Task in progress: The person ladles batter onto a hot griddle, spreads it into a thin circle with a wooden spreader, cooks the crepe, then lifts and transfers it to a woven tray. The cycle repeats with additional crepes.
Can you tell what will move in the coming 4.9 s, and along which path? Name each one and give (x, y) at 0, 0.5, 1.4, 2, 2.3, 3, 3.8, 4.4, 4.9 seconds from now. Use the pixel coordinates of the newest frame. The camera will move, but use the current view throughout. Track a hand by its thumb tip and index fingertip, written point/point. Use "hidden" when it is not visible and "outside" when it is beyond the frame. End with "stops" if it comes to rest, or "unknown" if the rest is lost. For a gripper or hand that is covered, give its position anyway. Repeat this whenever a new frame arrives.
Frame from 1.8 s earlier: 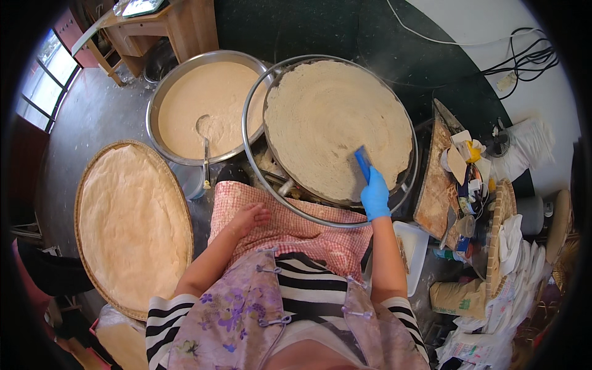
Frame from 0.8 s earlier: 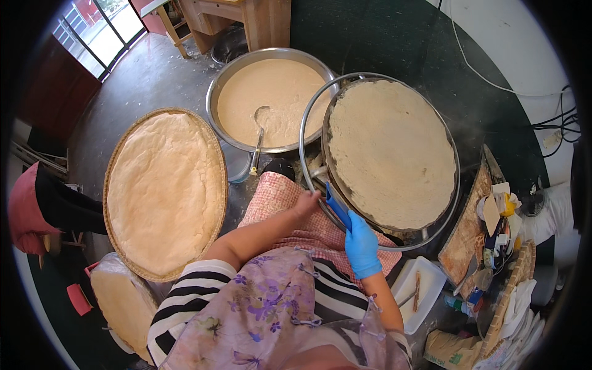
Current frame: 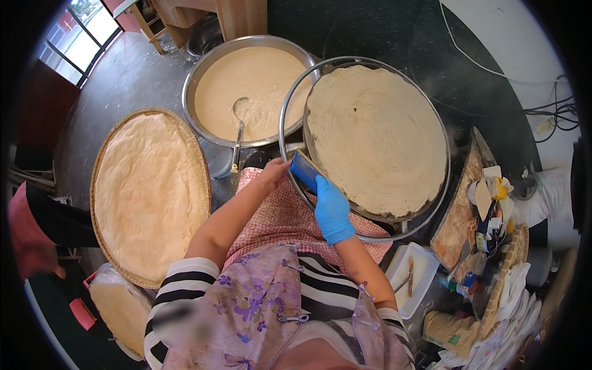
blue scraper: (307, 173) (308, 162) (309, 147) (309, 139) (313, 135) (323, 127) (347, 113) hidden hidden
thin round cooked crepe: (376, 139) (375, 138) (377, 136) (378, 136) (380, 136) (386, 131) (395, 124) (399, 127) (393, 136)
left hand: (292, 161)/(295, 163) (313, 194)/(314, 196) (314, 198)/(315, 202) (314, 199)/(314, 204) (305, 186)/(306, 191) (315, 197)/(313, 202) (289, 174)/(294, 180) (295, 237)/(300, 235) (290, 209)/(293, 201)
right hand: (320, 190)/(320, 179) (321, 178)/(320, 171) (321, 162)/(321, 158) (322, 151)/(322, 149) (327, 150)/(325, 139) (337, 143)/(335, 134) (361, 122)/(363, 118) (375, 111)/(378, 108) (383, 152)/(386, 146)

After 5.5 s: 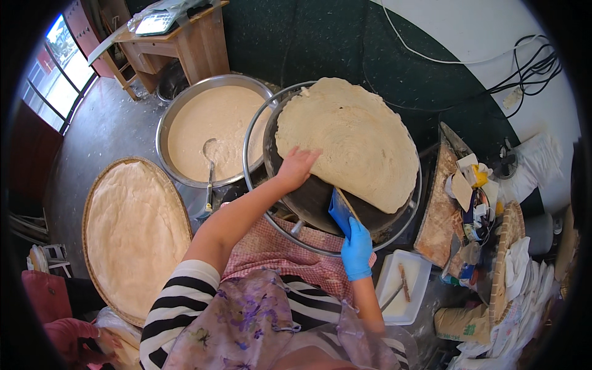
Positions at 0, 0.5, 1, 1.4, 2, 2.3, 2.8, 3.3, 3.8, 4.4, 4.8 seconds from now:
blue scraper: (343, 212) (399, 241) (380, 198) (359, 193) (365, 214) (416, 232) (433, 241) stops
thin round cooked crepe: (347, 143) (326, 176) (174, 190) (133, 236) stops
metal ladle: (211, 172) (211, 172) (211, 172) (211, 172) (211, 172) (211, 172) (211, 172) (210, 168) (204, 152) (221, 150) (239, 165)
left hand: (310, 173)/(319, 152) (345, 155)/(340, 143) (115, 217)/(115, 206) (144, 277)/(146, 276) (162, 287)/(160, 289) (150, 282)/(146, 284) (176, 218)/(170, 215) (212, 202)/(203, 202) (203, 182)/(204, 184) (216, 180)/(213, 179) (236, 180)/(239, 183)
right hand: (351, 234)/(354, 218) (388, 258)/(399, 252) (375, 218)/(393, 209) (359, 216)/(371, 204) (367, 236)/(374, 225) (423, 241)/(424, 239) (415, 280)/(414, 282) (387, 305)/(384, 308) (384, 298)/(382, 303) stops

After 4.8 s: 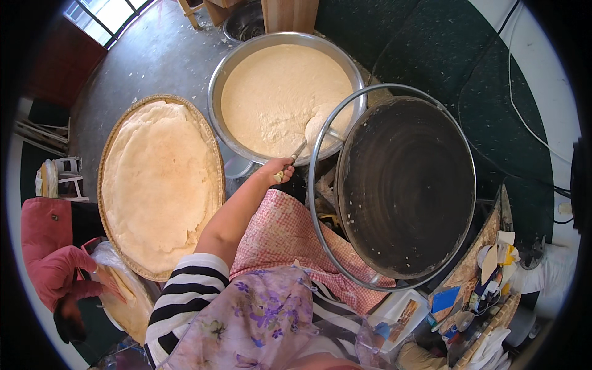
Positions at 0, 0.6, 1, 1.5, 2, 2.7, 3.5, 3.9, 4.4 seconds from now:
metal ladle: (302, 147) (289, 147) (272, 142) (260, 141) (260, 140) (346, 144) (365, 134) (304, 128) (268, 155)
wooden T-shaped spreader with metal handle: (394, 326) (395, 330) (402, 344) (397, 335) (414, 301) (423, 297) (445, 199) (405, 151) (401, 184)
left hand: (291, 160)/(293, 164) (272, 161)/(281, 163) (257, 151)/(265, 155) (246, 146)/(257, 151) (240, 148)/(250, 154) (315, 167)/(317, 174) (326, 182)/(330, 165) (277, 170)/(283, 170) (260, 178)/(257, 175)
right hand: (381, 322)/(376, 328) (396, 321)/(390, 327) (402, 327)/(394, 332) (393, 321)/(386, 327) (405, 284)/(408, 279) (405, 276)/(407, 272) (429, 211)/(440, 201) (399, 162)/(406, 143) (397, 201)/(404, 176)

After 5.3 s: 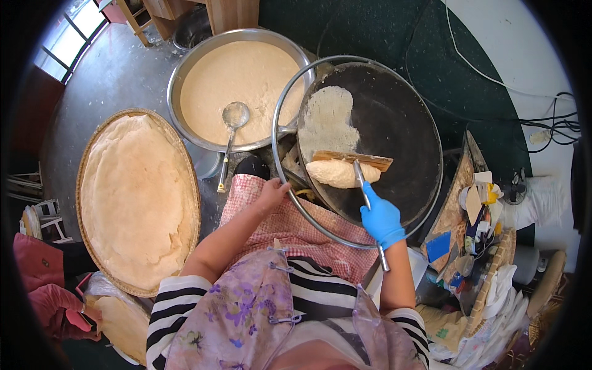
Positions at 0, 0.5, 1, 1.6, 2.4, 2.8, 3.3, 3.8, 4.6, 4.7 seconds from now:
wooden T-shaped spreader with metal handle: (361, 179) (365, 181) (365, 177) (347, 157) (360, 172) (367, 183) (358, 169) (353, 161) (368, 182) (355, 162)
left hand: (289, 183)/(291, 186) (289, 190)/(291, 193) (284, 173)/(285, 180) (294, 196)/(297, 201) (290, 199)/(294, 204) (284, 174)/(285, 179) (290, 206)/(286, 210) (280, 167)/(278, 171) (280, 251)/(277, 245) (287, 236)/(280, 230)
right hand: (364, 204)/(364, 178) (366, 205)/(367, 180) (366, 201)/(367, 175) (351, 191)/(353, 163) (361, 198)/(363, 171) (368, 206)/(369, 180) (362, 199)/(363, 172) (359, 194)/(360, 168) (370, 206)/(370, 179) (361, 192)/(361, 166)

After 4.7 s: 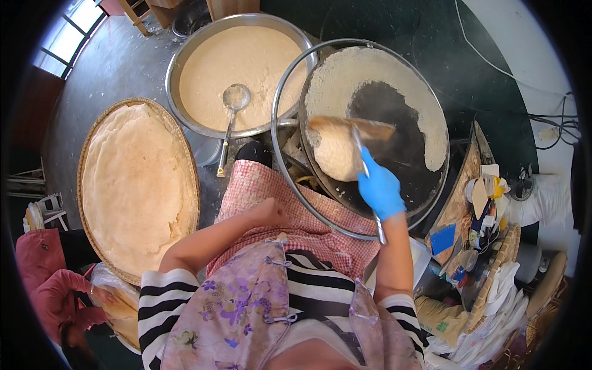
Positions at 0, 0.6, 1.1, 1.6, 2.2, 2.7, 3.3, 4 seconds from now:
wooden T-shaped spreader with metal handle: (359, 148) (351, 154) (357, 159) (362, 166) (368, 156) (362, 138) (377, 109) (392, 111)
left hand: (288, 224)/(281, 218) (289, 169)/(290, 174) (274, 148)/(276, 156) (291, 174)/(293, 181) (288, 174)/(291, 182) (287, 160)/(287, 168) (287, 181)/(292, 183) (272, 158)/(279, 167)
right hand: (364, 180)/(365, 153) (358, 186)/(359, 158) (363, 192)/(362, 164) (368, 196)/(368, 169) (371, 178)/(369, 150) (368, 163)/(365, 136) (401, 130)/(391, 111) (402, 135)/(399, 117)

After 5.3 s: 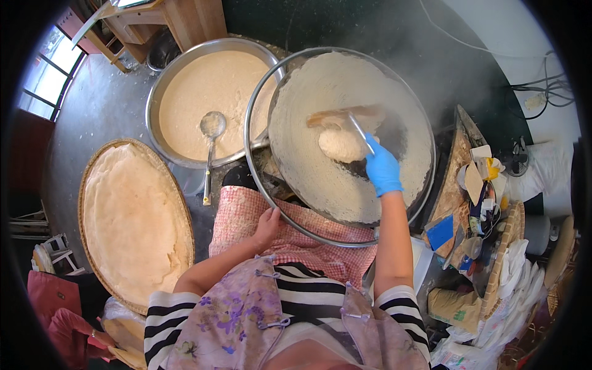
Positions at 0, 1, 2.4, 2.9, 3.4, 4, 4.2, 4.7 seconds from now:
wooden T-shaped spreader with metal handle: (360, 130) (350, 137) (349, 148) (323, 132) (383, 122) (350, 195) (342, 186) (365, 177)
left hand: (276, 204)/(282, 210) (265, 194)/(270, 195) (251, 172)/(257, 180) (265, 205)/(272, 212) (271, 211)/(277, 217) (286, 215)/(289, 215) stops
right hand: (375, 158)/(370, 139) (369, 165)/(363, 144) (363, 177)/(359, 157) (352, 139)/(343, 130) (401, 131)/(394, 122) (352, 222)/(358, 204) (346, 224)/(354, 205) (382, 184)/(381, 185)

